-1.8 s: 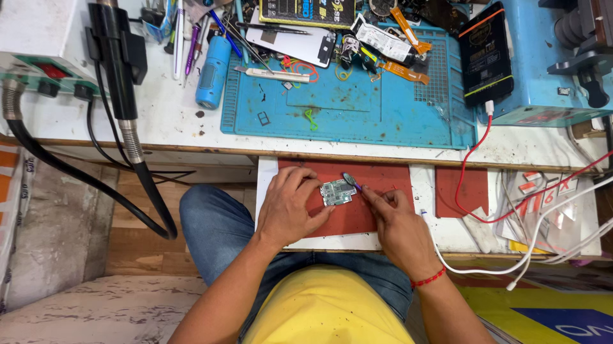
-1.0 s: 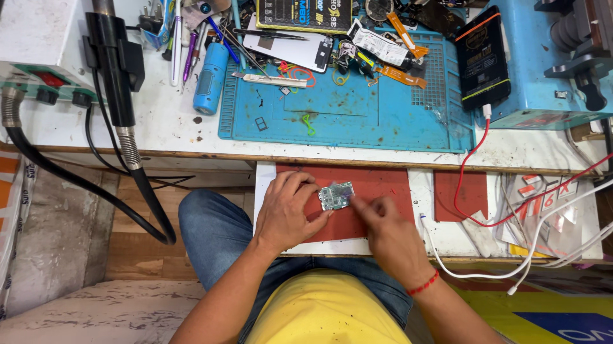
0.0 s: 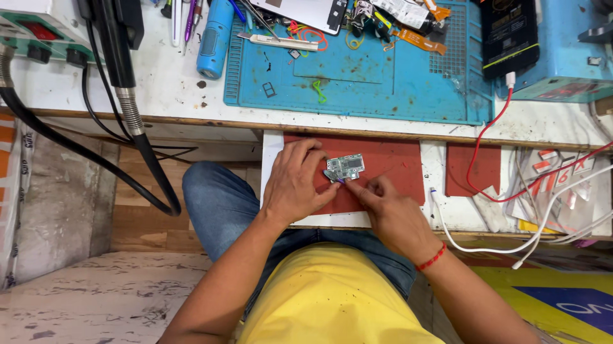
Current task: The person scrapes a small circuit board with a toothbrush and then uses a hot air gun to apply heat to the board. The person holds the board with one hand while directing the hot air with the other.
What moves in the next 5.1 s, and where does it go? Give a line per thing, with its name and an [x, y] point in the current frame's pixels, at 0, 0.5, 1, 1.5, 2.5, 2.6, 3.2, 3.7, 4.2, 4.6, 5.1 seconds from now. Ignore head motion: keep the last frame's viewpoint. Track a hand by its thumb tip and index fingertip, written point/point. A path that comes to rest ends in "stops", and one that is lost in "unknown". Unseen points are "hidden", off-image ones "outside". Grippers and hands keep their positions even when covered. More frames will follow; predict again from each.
purple toothbrush: [337, 179] [336, 180] [350, 171] [352, 161] [347, 169] [342, 175] [336, 178] [347, 177] [360, 164] [354, 176] [356, 168]
right hand: [364, 199]/[344, 175] [369, 202]/[344, 175] [382, 201]/[356, 171] [380, 194]/[362, 165] [380, 202]/[354, 170] [376, 204]/[350, 174] [371, 203]/[344, 177] [381, 204]/[356, 177] [388, 195]/[366, 164] [381, 199]/[358, 170] [386, 192]/[362, 158]

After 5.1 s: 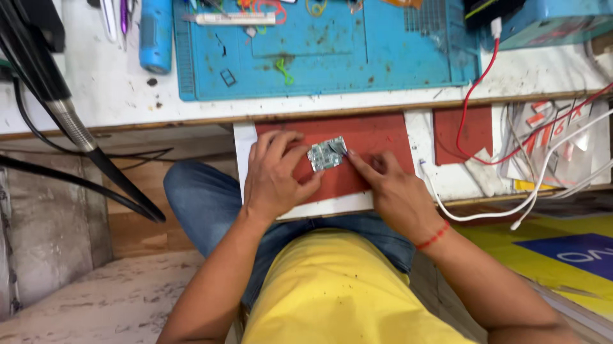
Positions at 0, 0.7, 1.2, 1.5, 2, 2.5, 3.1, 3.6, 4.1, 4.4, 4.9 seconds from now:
purple toothbrush: [340, 150] [325, 165] [325, 163] [336, 145] [330, 153] [324, 164] [340, 137] [337, 141] [335, 142] [320, 163] [322, 153]
right hand: [376, 171]/[345, 139] [359, 184]/[328, 155] [368, 193]/[334, 164] [375, 179]/[349, 150] [371, 183]/[340, 154] [361, 188]/[333, 165] [376, 172]/[353, 144] [371, 175]/[347, 145] [369, 174]/[346, 146] [352, 183]/[325, 159] [359, 178]/[329, 152]

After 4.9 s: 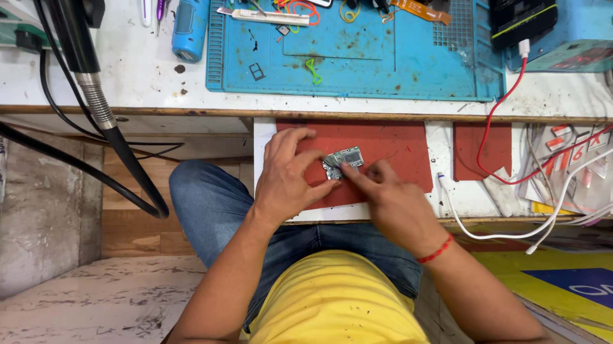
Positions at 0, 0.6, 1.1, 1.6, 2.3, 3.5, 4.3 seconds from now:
purple toothbrush: [336, 163] [347, 161] [349, 166] [346, 173] [344, 158] [347, 162] [331, 178]
right hand: [372, 192]/[343, 163] [379, 194]/[354, 160] [386, 198]/[359, 165] [383, 200]/[358, 171] [385, 200]/[359, 170] [381, 198]/[358, 165] [363, 203]/[340, 175]

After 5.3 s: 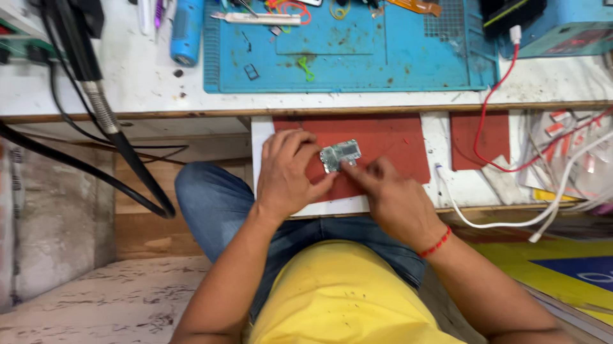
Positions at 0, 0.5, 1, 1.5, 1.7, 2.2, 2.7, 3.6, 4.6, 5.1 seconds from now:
purple toothbrush: [337, 161] [339, 164] [341, 161] [344, 156] [337, 164] [332, 157] [331, 158] [347, 148] [341, 164] [337, 161]
right hand: [374, 192]/[347, 164] [372, 188]/[346, 164] [374, 185]/[347, 159] [379, 185]/[353, 157] [372, 187]/[346, 163] [369, 183]/[341, 159] [371, 184]/[338, 158] [379, 179]/[357, 152] [379, 188]/[354, 165] [372, 185]/[344, 162]

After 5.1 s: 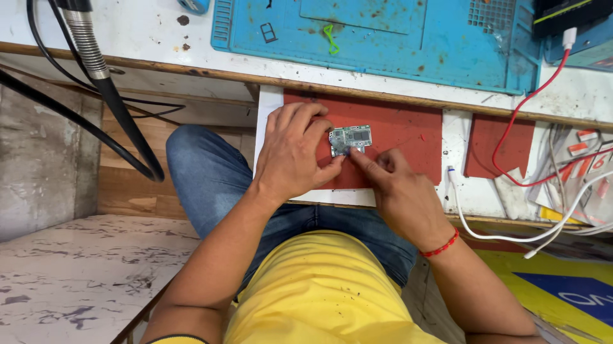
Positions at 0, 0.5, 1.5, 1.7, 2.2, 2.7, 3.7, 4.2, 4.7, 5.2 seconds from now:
purple toothbrush: [345, 147] [343, 152] [367, 147] [361, 133] [359, 125] [357, 142] [352, 139] [353, 134] [354, 134] [361, 131]
right hand: [377, 177]/[352, 149] [381, 181]/[358, 154] [396, 178]/[376, 142] [396, 179]/[375, 141] [391, 171]/[371, 136] [387, 175]/[366, 141] [383, 182]/[361, 146] [377, 176]/[359, 140] [380, 173]/[362, 139] [383, 172]/[367, 140]

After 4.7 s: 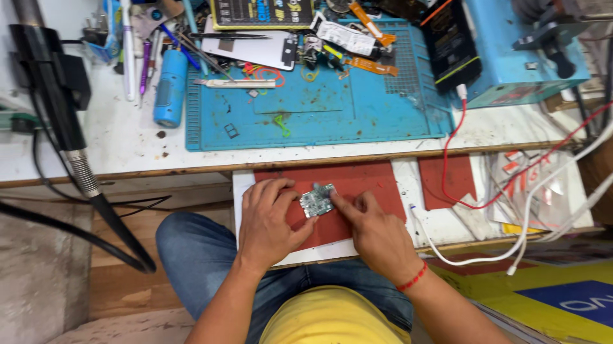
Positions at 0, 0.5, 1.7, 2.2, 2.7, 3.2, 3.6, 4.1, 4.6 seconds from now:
purple toothbrush: [324, 192] [329, 188] [327, 186] [327, 192] [318, 200] [312, 205] [314, 196] [324, 204] [314, 203]

